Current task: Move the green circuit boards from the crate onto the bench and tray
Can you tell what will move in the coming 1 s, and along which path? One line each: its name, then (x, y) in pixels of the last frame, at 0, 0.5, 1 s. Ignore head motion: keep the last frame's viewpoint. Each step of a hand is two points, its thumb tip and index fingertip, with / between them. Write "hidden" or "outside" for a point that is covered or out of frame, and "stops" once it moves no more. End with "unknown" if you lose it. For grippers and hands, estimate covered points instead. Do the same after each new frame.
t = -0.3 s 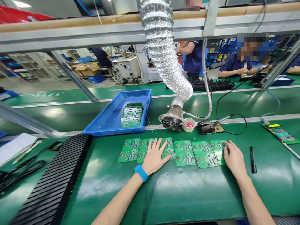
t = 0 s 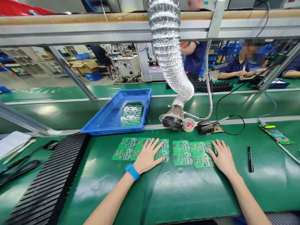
green circuit board: (124, 149) (118, 149) (110, 149)
green circuit board: (142, 149) (137, 148) (130, 147)
green circuit board: (160, 150) (155, 149) (148, 147)
green circuit board: (182, 153) (175, 152) (165, 150)
green circuit board: (202, 154) (193, 152) (182, 150)
green circuit board: (217, 153) (209, 153) (200, 151)
left hand: (164, 159)/(164, 142) (174, 167)/(175, 147) (164, 141)/(161, 132)
right hand: (209, 150)/(213, 142) (197, 147)/(201, 141) (189, 146)/(192, 140)

